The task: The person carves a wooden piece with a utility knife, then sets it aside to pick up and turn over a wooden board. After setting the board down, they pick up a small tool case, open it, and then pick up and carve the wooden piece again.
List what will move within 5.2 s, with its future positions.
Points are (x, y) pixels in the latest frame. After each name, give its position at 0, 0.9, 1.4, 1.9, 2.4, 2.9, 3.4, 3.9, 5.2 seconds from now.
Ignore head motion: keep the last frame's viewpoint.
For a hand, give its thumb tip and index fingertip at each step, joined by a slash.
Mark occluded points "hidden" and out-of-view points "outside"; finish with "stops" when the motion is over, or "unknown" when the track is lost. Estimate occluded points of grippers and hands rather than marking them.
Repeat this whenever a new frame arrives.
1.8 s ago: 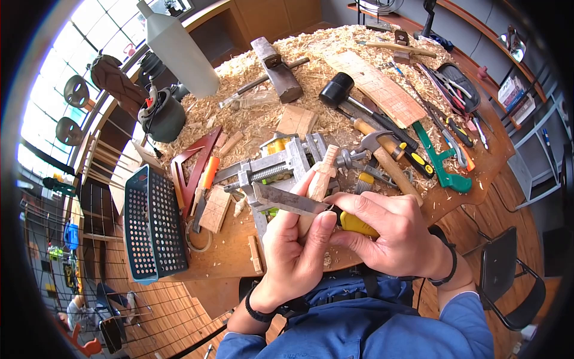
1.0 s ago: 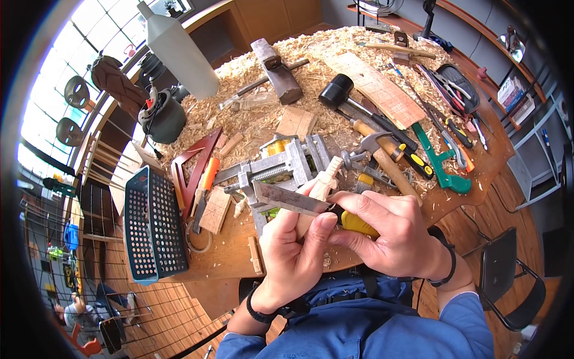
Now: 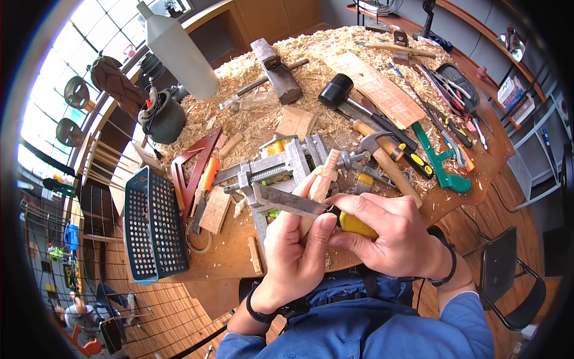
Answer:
left hand: (328, 219)/(311, 175) (326, 225)/(311, 176) (326, 220)/(315, 180) (329, 221)/(313, 175) (327, 223)/(314, 178) (329, 221)/(319, 181) (329, 222)/(315, 177) (329, 222)/(317, 176) (327, 223)/(321, 183)

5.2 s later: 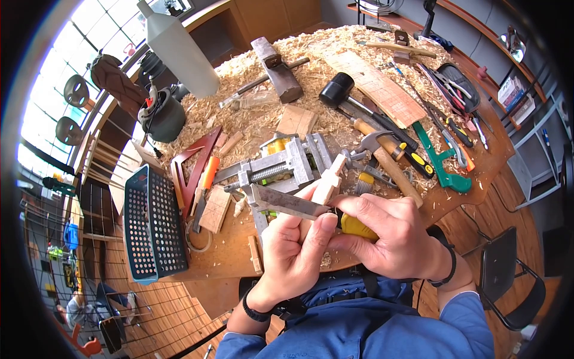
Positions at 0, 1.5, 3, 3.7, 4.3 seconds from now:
yellow utility knife: (334, 215) (336, 213) (325, 210) stops
small carved wooden piece: (322, 194) (322, 191) (307, 191) stops
left hand: (328, 222)/(322, 182) (333, 220)/(321, 180) (324, 219)/(311, 176) (320, 214)/(310, 177) (323, 217)/(317, 175)
right hand: (331, 243)/(335, 202) (331, 241)/(335, 201) (334, 239)/(340, 185) stops

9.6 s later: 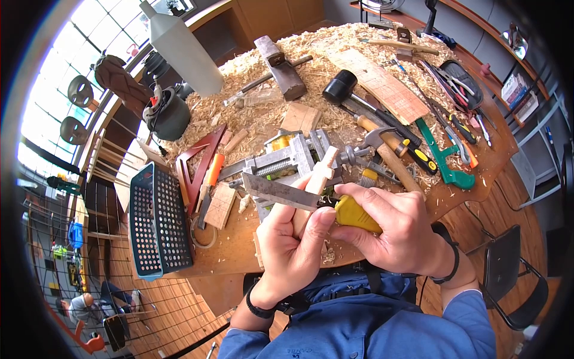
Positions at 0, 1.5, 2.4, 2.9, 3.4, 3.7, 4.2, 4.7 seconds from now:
yellow utility knife: (326, 204) (327, 203) (328, 201) (330, 200) (333, 193) (346, 172) (328, 200) (332, 189)
small carved wooden piece: (314, 188) (313, 186) (308, 193) (311, 188) (307, 179) (295, 182) (307, 175) (316, 177)
left hand: (328, 212)/(312, 177) (329, 210)/(314, 177) (331, 204)/(315, 198) (327, 206)/(314, 190) (305, 203)/(301, 181) (298, 197)/(293, 165) (297, 197)/(305, 163) (304, 199)/(308, 167)
right hand: (333, 237)/(343, 185) (334, 235)/(344, 185) (333, 232)/(345, 181) (332, 229)/(346, 177) (334, 223)/(348, 177) (346, 204)/(360, 168) (337, 228)/(341, 177) (339, 217)/(350, 162)

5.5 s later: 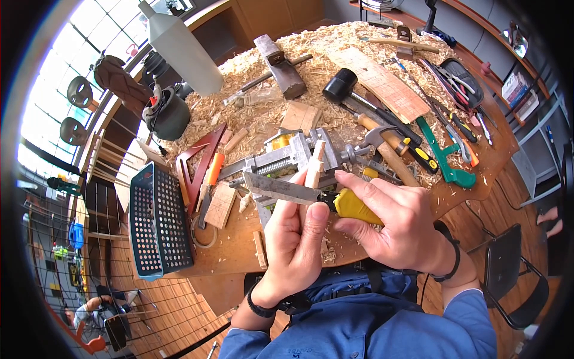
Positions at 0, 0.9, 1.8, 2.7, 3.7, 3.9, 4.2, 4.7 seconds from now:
left hand: (319, 204)/(307, 165) (320, 204)/(308, 167) (319, 202)/(316, 170) (317, 202)/(314, 178) (320, 204)/(315, 168) (318, 202)/(309, 165) (320, 203)/(315, 167) (320, 203)/(316, 168)

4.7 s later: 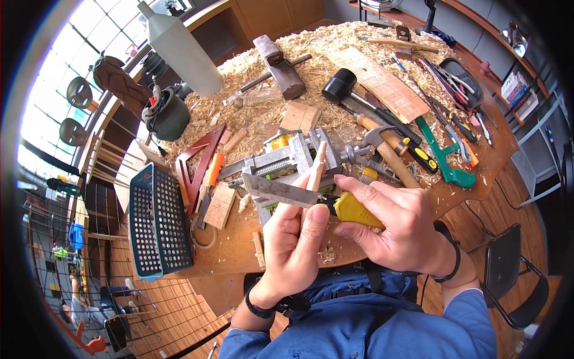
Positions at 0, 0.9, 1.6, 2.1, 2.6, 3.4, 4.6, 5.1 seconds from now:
yellow utility knife: (327, 202) (339, 186) (378, 146) (352, 156) (350, 156) (338, 197) (336, 201) (334, 199)
small carved wooden piece: (314, 182) (312, 179) (324, 191) (262, 175) (248, 172) (319, 168) (332, 173) (327, 174)
left hand: (319, 204)/(316, 168) (316, 199)/(315, 164) (333, 204)/(315, 177) (270, 184)/(277, 157) (250, 183)/(251, 151) (333, 217)/(318, 162) (312, 210)/(326, 173) (323, 207)/(319, 166)
right hand: (337, 233)/(343, 175) (339, 220)/(352, 166) (363, 180)/(360, 190) (356, 183)/(357, 161) (357, 170)/(359, 149) (354, 216)/(344, 164) (340, 229)/(345, 178) (343, 224)/(345, 173)

